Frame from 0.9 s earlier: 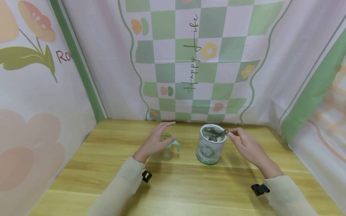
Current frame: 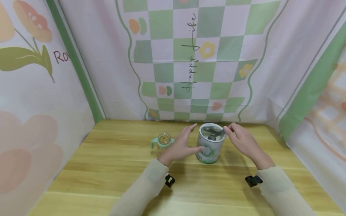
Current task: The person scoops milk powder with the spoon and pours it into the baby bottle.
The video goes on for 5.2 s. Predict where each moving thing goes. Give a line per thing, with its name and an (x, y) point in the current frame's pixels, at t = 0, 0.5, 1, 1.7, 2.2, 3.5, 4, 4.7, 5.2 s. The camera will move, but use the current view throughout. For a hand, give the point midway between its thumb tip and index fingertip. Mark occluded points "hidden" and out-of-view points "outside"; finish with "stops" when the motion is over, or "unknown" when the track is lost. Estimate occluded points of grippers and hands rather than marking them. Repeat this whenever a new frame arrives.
left hand: (207, 135) (213, 133) (217, 132) stops
right hand: (232, 130) (233, 132) (229, 132) (226, 134) (220, 135) (231, 132) (234, 132) (235, 130) (236, 129)

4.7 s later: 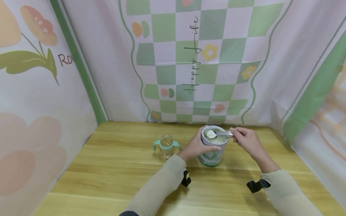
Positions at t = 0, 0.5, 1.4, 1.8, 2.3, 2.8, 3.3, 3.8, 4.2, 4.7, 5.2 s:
metal measuring spoon: (218, 134) (219, 132) (214, 129) (210, 128) (202, 129) (192, 129) (183, 131) (176, 132) (173, 135) (172, 137) (171, 140)
left hand: (221, 135) (221, 135) (215, 132) (210, 129) (194, 127) (178, 136) (178, 142) stops
right hand: (238, 133) (238, 132) (233, 129) (229, 128) (221, 128) (210, 129) (201, 131) (193, 132) (189, 136) (186, 137) (185, 142)

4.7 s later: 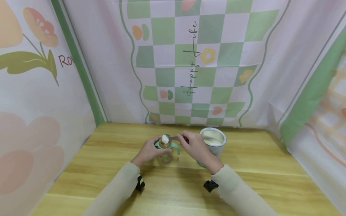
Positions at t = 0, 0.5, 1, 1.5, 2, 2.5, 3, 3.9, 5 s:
metal measuring spoon: (170, 139) (169, 141) (169, 142) (169, 142) (169, 142) (170, 139) (172, 138) (190, 131) (215, 130)
left hand: (175, 143) (176, 143) (176, 143) (176, 143) (175, 142) (175, 142) (175, 142) (176, 143) (193, 132)
right hand: (185, 139) (183, 143) (184, 146) (184, 147) (184, 147) (185, 141) (188, 138) (208, 128) (233, 125)

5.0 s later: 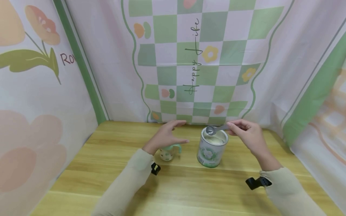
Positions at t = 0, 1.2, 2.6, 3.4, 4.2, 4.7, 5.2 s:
metal measuring spoon: (217, 129) (216, 136) (211, 138) (215, 137) (216, 136) (219, 135) (223, 136)
left hand: (195, 131) (217, 134) (224, 139) stops
right hand: (235, 125) (227, 133) (218, 139) (230, 132) (233, 132) (238, 131) (242, 133)

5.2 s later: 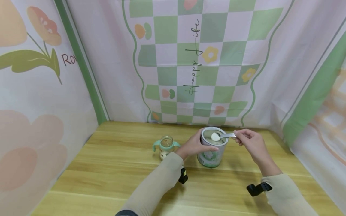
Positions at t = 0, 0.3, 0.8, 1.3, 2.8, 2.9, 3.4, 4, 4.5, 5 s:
metal measuring spoon: (223, 136) (223, 135) (222, 133) (221, 130) (198, 129) (196, 129) (187, 130) (177, 133) (172, 135) (170, 138)
left hand: (222, 138) (222, 138) (223, 138) (218, 135) (193, 129) (190, 130) (180, 138) (177, 142) stops
right hand: (242, 133) (241, 132) (240, 129) (239, 127) (216, 125) (214, 125) (204, 125) (192, 127) (186, 130) (182, 134)

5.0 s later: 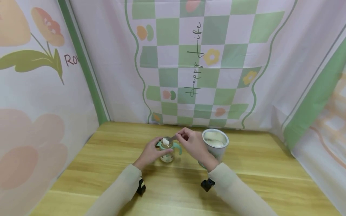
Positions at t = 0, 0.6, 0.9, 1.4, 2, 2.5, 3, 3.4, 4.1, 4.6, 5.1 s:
metal measuring spoon: (170, 139) (171, 141) (170, 142) (171, 143) (171, 142) (172, 139) (173, 137) (176, 135) (188, 132) (203, 130) (213, 129)
left hand: (177, 144) (177, 143) (177, 143) (177, 143) (177, 143) (177, 144) (177, 143) (177, 143) (177, 143) (178, 143) (187, 136)
right hand: (183, 135) (181, 141) (181, 145) (184, 149) (184, 148) (185, 144) (188, 138) (193, 132) (206, 128) (221, 126) (232, 126)

